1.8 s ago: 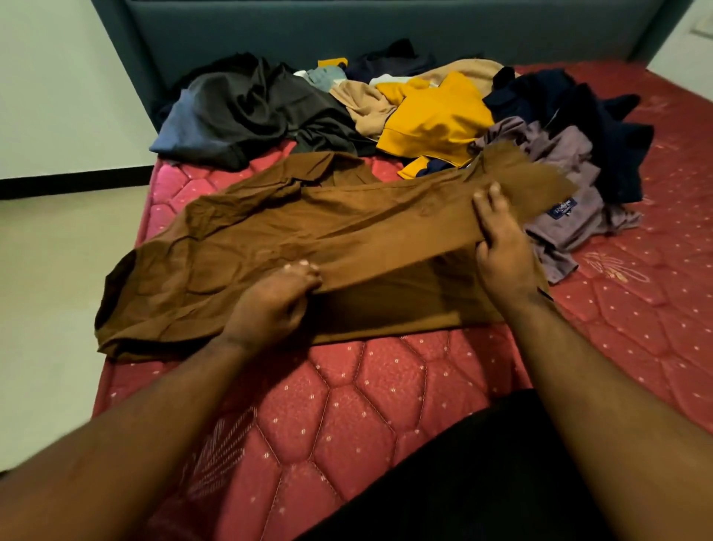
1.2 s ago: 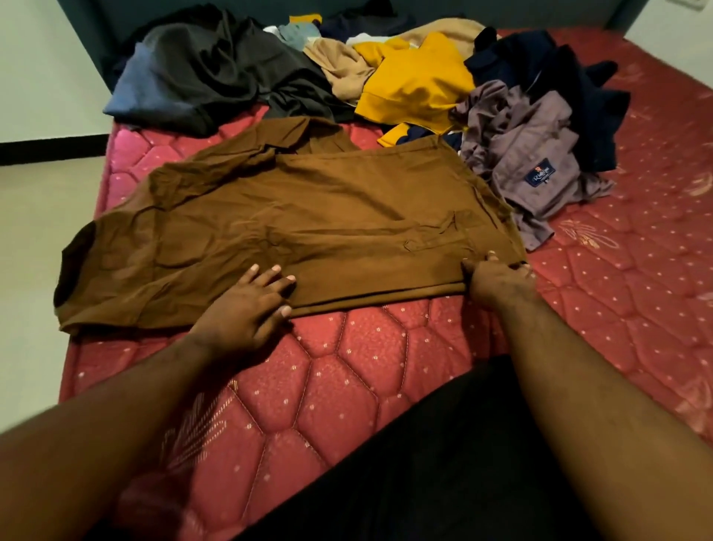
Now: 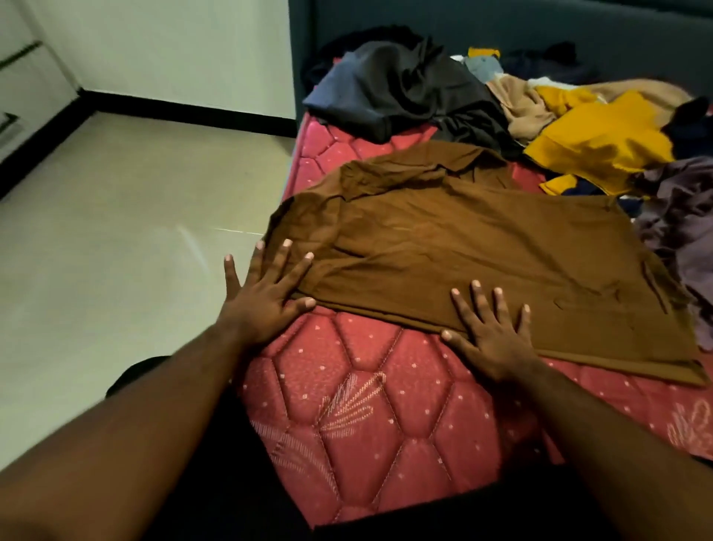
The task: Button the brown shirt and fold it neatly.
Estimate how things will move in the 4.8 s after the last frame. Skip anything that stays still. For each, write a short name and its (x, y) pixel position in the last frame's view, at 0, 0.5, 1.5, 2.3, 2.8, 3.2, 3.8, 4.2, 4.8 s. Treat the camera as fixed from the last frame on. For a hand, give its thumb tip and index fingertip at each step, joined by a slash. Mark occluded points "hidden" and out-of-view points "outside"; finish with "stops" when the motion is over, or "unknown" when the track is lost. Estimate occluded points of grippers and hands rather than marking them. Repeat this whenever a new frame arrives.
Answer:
brown button-up shirt: (468, 257) (446, 254) (469, 254) (476, 341) (465, 322) (485, 323) (471, 323) (473, 322) (480, 350)
left hand: (312, 300)/(309, 255) (258, 282)/(256, 280) (379, 318)/(401, 273) (431, 376)/(423, 360) (443, 276)/(439, 249) (483, 249)/(476, 231) (464, 234)/(448, 228) (468, 230)/(456, 219) (469, 315)/(476, 308)
right hand: (443, 331)/(454, 289) (330, 335)/(341, 287) (643, 351)/(625, 337) outside (605, 307)/(606, 289) (650, 290)/(657, 291) (631, 256)/(642, 263) (634, 258)/(631, 249) (705, 355)/(699, 347)

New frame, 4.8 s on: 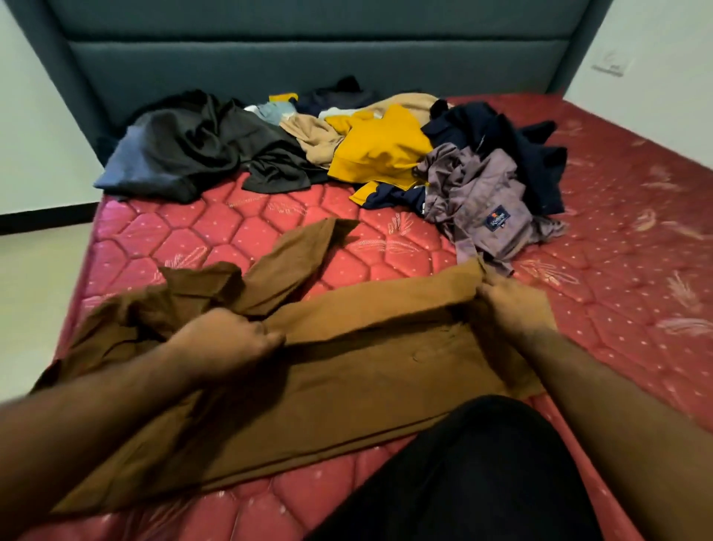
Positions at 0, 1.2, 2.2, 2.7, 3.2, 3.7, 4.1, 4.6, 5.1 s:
brown button-up shirt: (306, 374) (286, 379) (282, 387) (298, 399) (295, 387) (277, 412) (307, 379) (307, 380) (321, 381)
left hand: (275, 347)/(288, 335) (138, 388)/(137, 330) (105, 379)/(76, 331) (116, 338)/(89, 301) (168, 498)/(176, 439) (137, 451)/(157, 457) (178, 323)/(183, 330) (288, 312)/(277, 321) (333, 303)/(319, 304)
right hand: (483, 300)/(480, 294) (301, 258)/(300, 263) (175, 489)/(186, 486) (261, 379)/(271, 333) (285, 475)/(291, 457) (293, 433)/(348, 416) (381, 268)/(405, 267) (422, 294)/(439, 299) (482, 288)/(472, 285)

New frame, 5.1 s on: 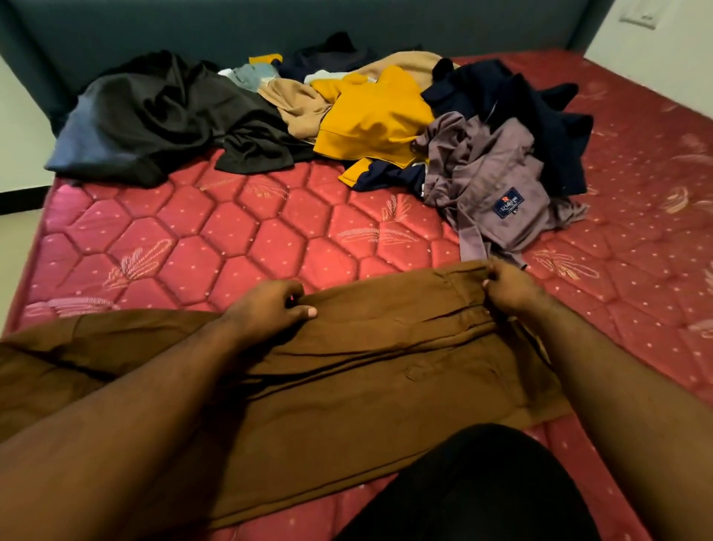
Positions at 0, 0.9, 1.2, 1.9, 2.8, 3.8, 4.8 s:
brown button-up shirt: (301, 396) (275, 407) (275, 409) (268, 402) (225, 399) (249, 382) (256, 377)
left hand: (314, 307)/(298, 309) (240, 392)/(199, 337) (275, 344)/(254, 296) (477, 363)/(440, 307) (406, 270)/(433, 288) (426, 275)/(467, 270) (434, 288)/(421, 258)
right hand: (488, 286)/(476, 281) (312, 360)/(333, 310) (295, 352)/(311, 304) (492, 268)/(508, 278) (447, 294)/(446, 267) (430, 270)/(427, 250) (441, 277)/(444, 256)

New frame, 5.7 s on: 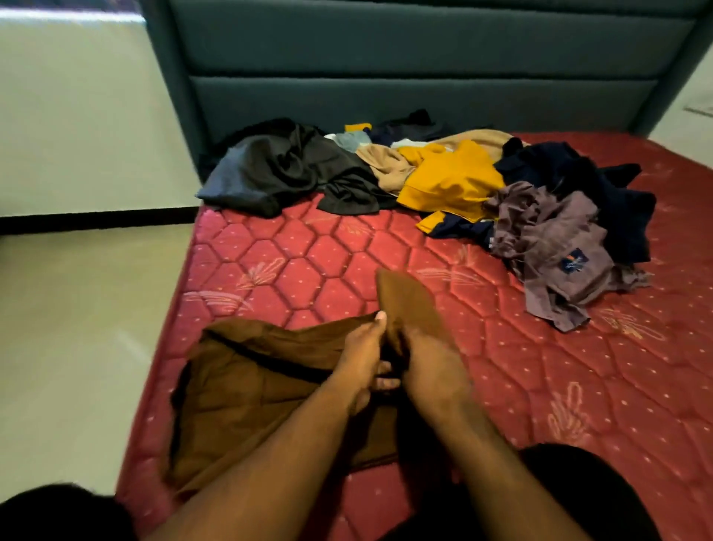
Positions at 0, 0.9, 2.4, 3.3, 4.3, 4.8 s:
brown button-up shirt: (312, 379) (304, 377) (297, 384) (261, 341) (324, 417) (320, 426)
left hand: (388, 315)/(402, 327) (196, 365)/(187, 346) (212, 408)/(197, 367) (188, 432)/(176, 411) (242, 346)/(236, 361) (227, 352)/(217, 346)
right hand: (406, 353)/(393, 339) (243, 414)/(272, 358) (293, 433)/(305, 391) (232, 363)/(225, 355) (351, 343)/(349, 347) (349, 334)/(351, 338)

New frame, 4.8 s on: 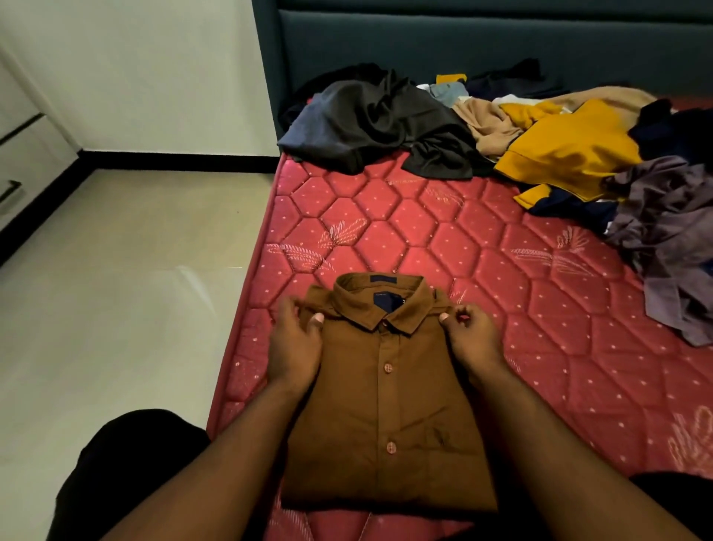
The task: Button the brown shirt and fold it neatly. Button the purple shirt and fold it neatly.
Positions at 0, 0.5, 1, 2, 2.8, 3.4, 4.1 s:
brown button-up shirt: (387, 396) (381, 377) (336, 202) stops
purple button-up shirt: (668, 240) (668, 240) (668, 240) (668, 240) (696, 240) (589, 312) (499, 340)
left hand: (317, 312)/(307, 304) (316, 304)/(317, 304) (294, 162)/(304, 175) (336, 302)/(312, 273) (579, 276)/(568, 247) (407, 366)/(411, 360) (372, 416)/(382, 401)
right hand: (441, 312)/(443, 317) (426, 310)/(436, 306) (378, 157)/(381, 159) (408, 328)/(410, 291) (631, 294)/(657, 274) (419, 414)/(400, 388) (439, 404)/(439, 399)

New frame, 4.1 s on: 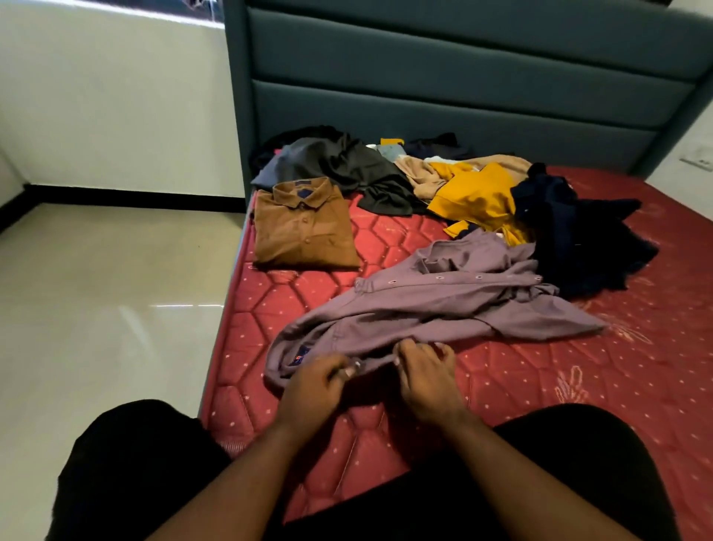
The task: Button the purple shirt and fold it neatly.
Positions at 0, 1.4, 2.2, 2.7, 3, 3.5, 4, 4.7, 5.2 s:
purple button-up shirt: (435, 301) (431, 321) (404, 325) (394, 334) (390, 257) (417, 348) (402, 291) (414, 310) (413, 309)
left hand: (351, 369)/(356, 365) (325, 354)/(326, 365) (316, 429)/(308, 428) (307, 333)/(297, 341) (256, 284)/(257, 263) (269, 407)/(264, 401) (331, 297)/(315, 308) (356, 375)/(355, 378) (354, 371)/(346, 384)
right hand: (398, 361)/(398, 359) (422, 307)/(417, 300) (363, 334)/(354, 336) (342, 240)/(350, 239) (387, 68)/(399, 84) (394, 293)/(397, 284) (362, 240)/(376, 236) (360, 370)/(357, 370) (360, 366)/(354, 367)

